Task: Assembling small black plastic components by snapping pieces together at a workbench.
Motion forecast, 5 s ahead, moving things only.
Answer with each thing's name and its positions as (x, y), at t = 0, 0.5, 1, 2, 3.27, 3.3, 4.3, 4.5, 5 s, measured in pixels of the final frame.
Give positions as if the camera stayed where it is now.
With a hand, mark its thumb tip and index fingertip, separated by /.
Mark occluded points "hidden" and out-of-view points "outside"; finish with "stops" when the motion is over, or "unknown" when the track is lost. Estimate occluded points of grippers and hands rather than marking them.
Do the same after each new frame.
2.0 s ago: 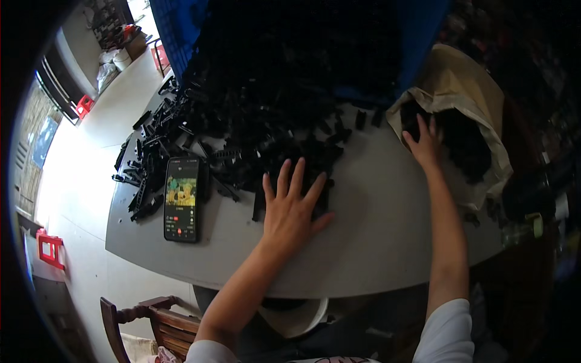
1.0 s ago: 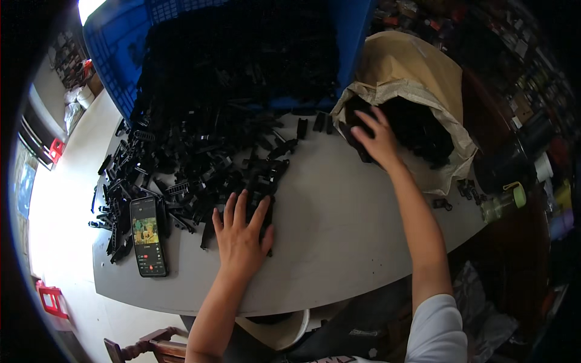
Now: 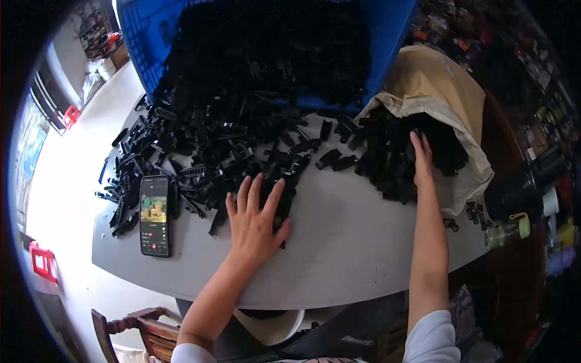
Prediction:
bunch of black plastic parts: (389, 159) (349, 174) (333, 204) (318, 228) hidden hidden hidden hidden hidden
black plastic frame piece: hidden hidden hidden (238, 279) (270, 312) (271, 312) hidden hidden hidden
black plastic cover piece: hidden hidden hidden (393, 254) (277, 324) (278, 324) hidden hidden hidden
black plastic frame piece: hidden hidden hidden (274, 274) (274, 274) (274, 274) (246, 289) (250, 302) (271, 319)
black plastic cover piece: hidden hidden hidden (355, 276) (355, 276) (355, 276) (361, 286) (309, 317) (280, 333)
left hand: (284, 220)/(282, 183) (304, 151)/(292, 122) (278, 184)/(278, 149) (219, 280)/(224, 274) (271, 330)/(266, 309) (272, 331)/(268, 310) (239, 298)/(235, 277) (256, 316)/(249, 296) (280, 337)/(270, 312)
right hand: (413, 133)/(420, 131) (364, 142)/(370, 131) (335, 160)/(344, 142) (401, 233)/(412, 222) (276, 328)/(284, 309) (274, 328)/(285, 309) (349, 290)/(359, 271) (304, 326)/(321, 289) (283, 334)/(291, 317)

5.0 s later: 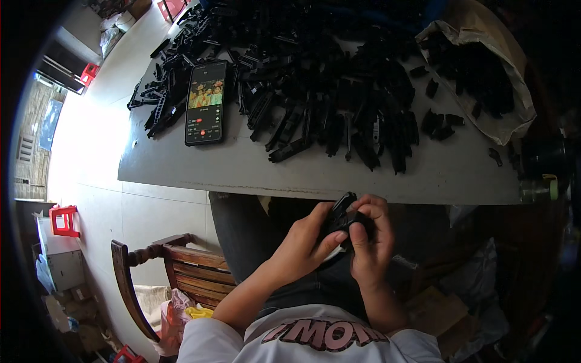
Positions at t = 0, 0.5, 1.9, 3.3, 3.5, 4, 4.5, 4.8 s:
black plastic frame piece: (339, 210) (313, 226) hidden hidden hidden hidden hidden hidden
black plastic cover piece: (356, 221) (327, 227) hidden hidden hidden hidden hidden hidden
black plastic frame piece: (290, 151) (290, 151) (335, 209) hidden hidden hidden hidden hidden
black plastic cover piece: (366, 152) (366, 152) (341, 222) hidden hidden hidden hidden hidden
black plastic frame piece: hidden hidden (286, 137) (329, 212) (318, 221) hidden hidden hidden
black plastic frame piece: hidden hidden hidden (257, 128) (257, 128) (256, 132) (316, 204) (319, 192)
black plastic cover piece: hidden hidden hidden hidden hidden (388, 152) (341, 209) (352, 206)
left hand: (346, 235)/(336, 205) (314, 234)/(314, 213) (334, 229)/(329, 202) (331, 235)/(332, 202) (313, 237)/(312, 211) (248, 141)/(236, 133) (315, 181)/(323, 187) (323, 193)/(332, 190)
right hand: (355, 226)/(363, 206) (324, 234)/(332, 210) (343, 220)/(356, 184) (339, 222)/(347, 196) (329, 226)/(333, 201) (381, 148)/(391, 138) (350, 202)/(343, 201) (367, 196)/(356, 196)

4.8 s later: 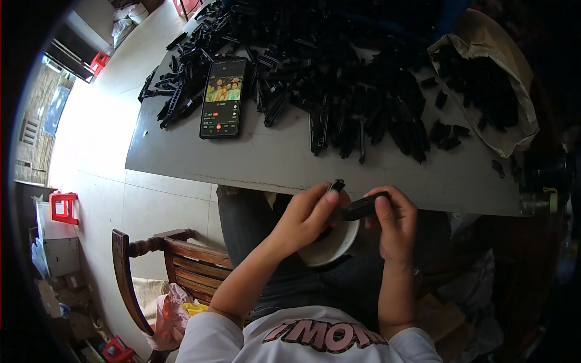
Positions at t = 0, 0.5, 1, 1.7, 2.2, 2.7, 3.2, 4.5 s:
black plastic frame piece: (333, 191) (351, 199) hidden hidden hidden hidden hidden hidden
black plastic frame piece: (316, 135) (316, 135) (317, 124) (291, 139) (337, 200) (329, 232) hidden hidden
black plastic cover piece: hidden hidden (414, 161) (415, 169) (362, 219) (348, 231) hidden hidden
black plastic frame piece: hidden hidden hidden (312, 134) (312, 134) (312, 134) (308, 155) (370, 202)
black plastic cover piece: hidden hidden hidden hidden (416, 144) (416, 144) (411, 149) (378, 212)
left hand: (336, 192)/(343, 191) (355, 227)/(351, 202) (322, 147)/(323, 126) (289, 151)/(286, 133) (340, 230)/(336, 195) (328, 251)/(331, 233) (291, 151)/(310, 134) (365, 226)/(368, 197)
right hand: (379, 197)/(367, 198) (356, 204)/(364, 189) (399, 155)/(406, 148) (413, 172)/(420, 158) (355, 223)/(356, 202) (325, 239)/(339, 223) (408, 153)/(419, 141) (375, 212)/(389, 184)

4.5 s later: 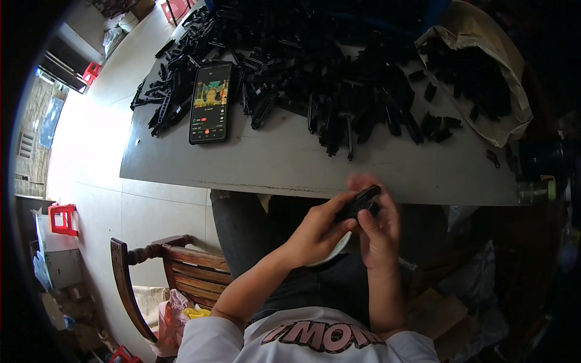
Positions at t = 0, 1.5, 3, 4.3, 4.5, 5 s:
black plastic cover piece: hidden (366, 217) (377, 161) hidden hidden hidden
black plastic cover piece: hidden hidden hidden (389, 155) (373, 137) (397, 154)
left hand: (356, 224)/(358, 195) (315, 177)/(319, 167) (321, 156)/(329, 148) (332, 167)/(329, 149) (315, 134)/(309, 116) (302, 149)/(294, 124)
right hand: (365, 209)/(378, 180) (371, 187)/(370, 169) (374, 170)/(385, 146) (374, 157)/(377, 138) (370, 136)/(370, 117) (387, 151)/(392, 135)

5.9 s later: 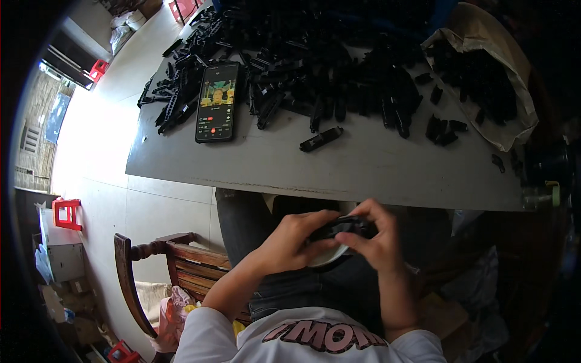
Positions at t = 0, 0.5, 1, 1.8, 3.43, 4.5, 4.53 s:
black plastic frame piece: (332, 228) (311, 227) hidden hidden hidden hidden hidden
black plastic cover piece: (358, 228) (321, 231) hidden hidden hidden hidden hidden
black plastic frame piece: (321, 139) (321, 139) (280, 149) (351, 192) hidden hidden hidden
black plastic cover piece: hidden hidden (403, 138) (360, 201) hidden hidden hidden
black plastic frame piece: hidden hidden (315, 117) (315, 117) (344, 210) hidden hidden
left hand: (330, 238)/(339, 212) (315, 224)/(320, 198) (296, 164)/(291, 144) (354, 216)/(354, 190) (339, 229)/(346, 204) (257, 139)/(252, 130) (258, 139)/(252, 130)
right hand: (336, 238)/(350, 217) (336, 219)/(346, 203) (400, 139)/(412, 136) (357, 204)/(368, 184) (343, 215)/(354, 203) (403, 161)/(407, 148) (403, 161)/(407, 149)

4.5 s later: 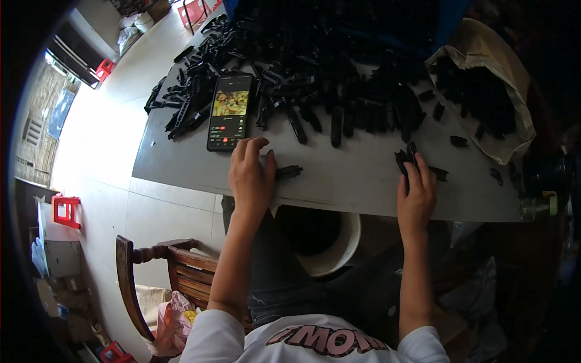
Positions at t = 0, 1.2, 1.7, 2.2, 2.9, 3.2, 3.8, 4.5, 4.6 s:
black plastic frame piece: (287, 172) (350, 203) (351, 219) hidden hidden hidden hidden hidden hidden
black plastic cover piece: (403, 165) (353, 218) (364, 217) hidden hidden hidden hidden hidden hidden
black plastic frame piece: (297, 126) (297, 126) (297, 126) (310, 149) (361, 192) (359, 210) hidden hidden hidden
black plastic cover piece: (413, 152) (410, 159) (410, 159) (410, 156) (378, 205) (378, 209) hidden hidden hidden
black plastic cover piece: (438, 173) (438, 173) (438, 173) (438, 173) (438, 173) (438, 173) (441, 177) (391, 217) (377, 223)
black plastic cover piece: hidden hidden hidden hidden hidden hidden hidden (393, 178) (377, 183)
left hand: (268, 151)/(263, 142) (344, 232)/(341, 208) (347, 237)/(348, 216) (295, 153)/(303, 138) (360, 218)/(360, 189) (362, 226)/(366, 197) (290, 131)/(285, 122) (286, 141)/(280, 132) (287, 151)/(279, 139)
right hand: (405, 176)/(408, 164) (349, 218)/(362, 199) (358, 224)/(362, 205) (408, 161)/(417, 145) (371, 203)/(380, 186) (373, 208)/(373, 196) (441, 182)/(449, 169) (393, 183)/(400, 163) (380, 183)/(384, 167)

